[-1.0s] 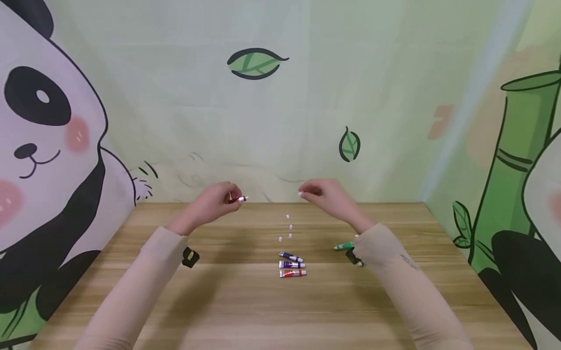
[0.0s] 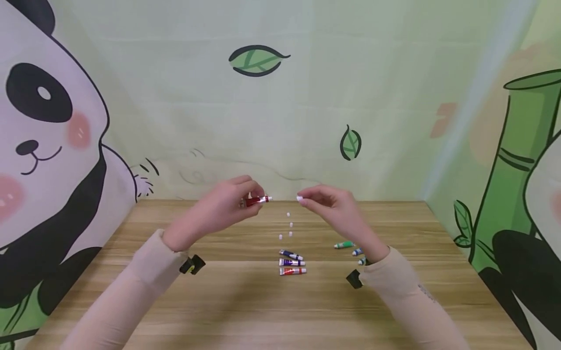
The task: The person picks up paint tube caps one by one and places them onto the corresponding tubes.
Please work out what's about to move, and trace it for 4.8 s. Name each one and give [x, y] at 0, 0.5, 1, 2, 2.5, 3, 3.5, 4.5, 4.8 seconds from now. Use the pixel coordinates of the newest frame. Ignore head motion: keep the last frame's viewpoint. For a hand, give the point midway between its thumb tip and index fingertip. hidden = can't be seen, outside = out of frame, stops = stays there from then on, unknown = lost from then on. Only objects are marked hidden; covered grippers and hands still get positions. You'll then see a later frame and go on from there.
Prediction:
dark red paint tube: [256, 200] [268, 204] [273, 207] [278, 209] [281, 213] [279, 211] [283, 214] [287, 214] [292, 212]
small white cap: [300, 198] [292, 202] [293, 206] [296, 209] [298, 213] [298, 211] [302, 214] [304, 214] [310, 212]
left hand: [260, 202] [271, 206] [278, 208] [282, 212] [283, 213] [282, 212] [287, 214] [290, 216] [285, 214]
right hand: [295, 198] [289, 201] [289, 205] [293, 208] [295, 210] [294, 210] [297, 212] [298, 214] [304, 212]

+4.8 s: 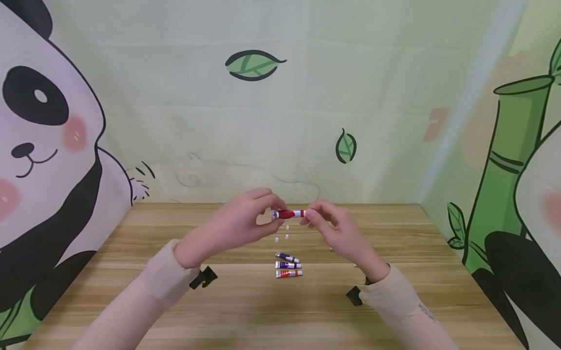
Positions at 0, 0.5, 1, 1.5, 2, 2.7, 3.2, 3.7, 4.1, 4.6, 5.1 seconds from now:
dark red paint tube: [288, 214] [290, 212] [290, 213] [286, 210] [289, 218] [292, 238] [291, 253] [291, 263] [291, 272] [289, 276] [288, 277]
small white cap: [306, 214] [308, 212] [307, 212] [305, 211] [307, 218] [309, 238] [307, 253] [305, 263] [304, 272] [302, 276] [300, 277]
left hand: [280, 215] [280, 213] [279, 213] [277, 212] [280, 218] [282, 236] [281, 251] [281, 259] [279, 267] [278, 271] [277, 272]
right hand: [300, 214] [302, 213] [303, 214] [298, 214] [300, 218] [302, 238] [301, 248] [300, 259] [300, 267] [298, 272] [297, 272]

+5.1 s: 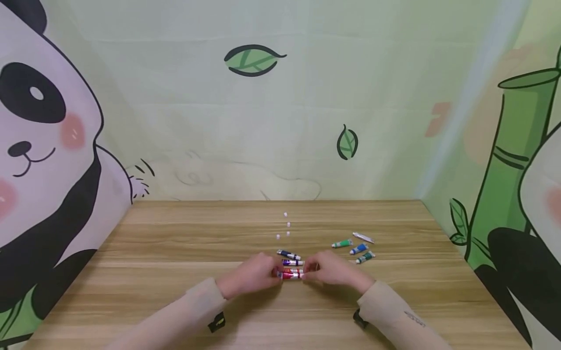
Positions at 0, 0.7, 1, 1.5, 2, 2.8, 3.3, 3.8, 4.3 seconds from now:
left hand: [279, 270] [280, 271] [280, 271] [280, 268] [279, 265] [269, 255] [265, 251] stops
right hand: [299, 269] [300, 271] [300, 270] [300, 267] [299, 263] [306, 262] [319, 251] [331, 239] [335, 237]

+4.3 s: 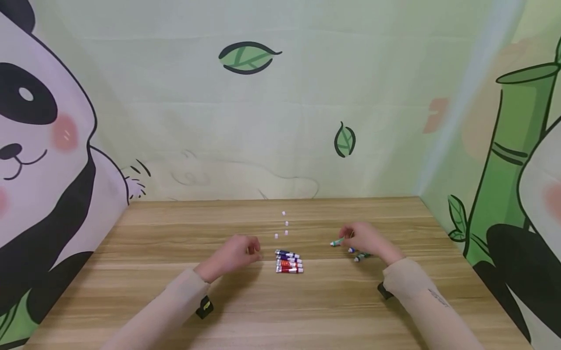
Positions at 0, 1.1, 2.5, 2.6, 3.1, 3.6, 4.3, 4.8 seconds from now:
left hand: [260, 249] [260, 246] [271, 233] [271, 233] [271, 233] [275, 233] [276, 232] [272, 224]

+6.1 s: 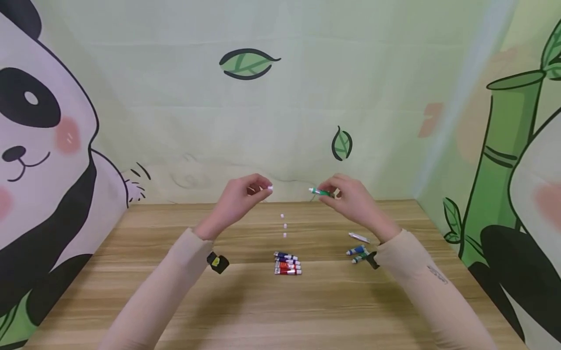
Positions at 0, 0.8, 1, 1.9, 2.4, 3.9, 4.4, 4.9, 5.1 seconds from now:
green paint tube: [322, 193] [305, 202] [303, 205] [297, 210] [297, 212] [296, 204] [297, 206] stops
small white cap: [270, 189] [283, 200] [284, 203] [282, 210] [284, 212] [278, 204] stops
left hand: [270, 189] [281, 201] [281, 204] stops
right hand: [313, 194] [296, 204] [293, 207] [289, 212] [290, 212] stops

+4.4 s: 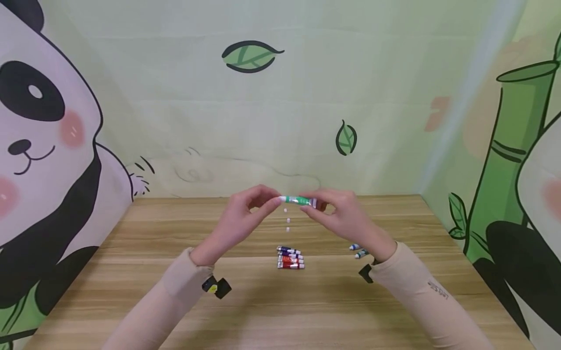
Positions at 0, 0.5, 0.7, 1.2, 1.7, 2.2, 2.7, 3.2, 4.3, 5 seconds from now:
green paint tube: [301, 201] [302, 203] [302, 203] [301, 206] [301, 207] [301, 207] [299, 208] [302, 208] [322, 228] [324, 243]
small white cap: [283, 199] [283, 201] [284, 202] [282, 204] [283, 204] [283, 205] [282, 207] [287, 208] [309, 228] [311, 244]
left hand: [280, 199] [282, 201] [282, 202] [282, 203] [281, 204] [281, 204] [280, 206] [285, 207] [305, 226] [307, 240]
right hand: [296, 203] [296, 205] [297, 205] [297, 209] [296, 209] [294, 208] [294, 208] [301, 209] [320, 225] [321, 239]

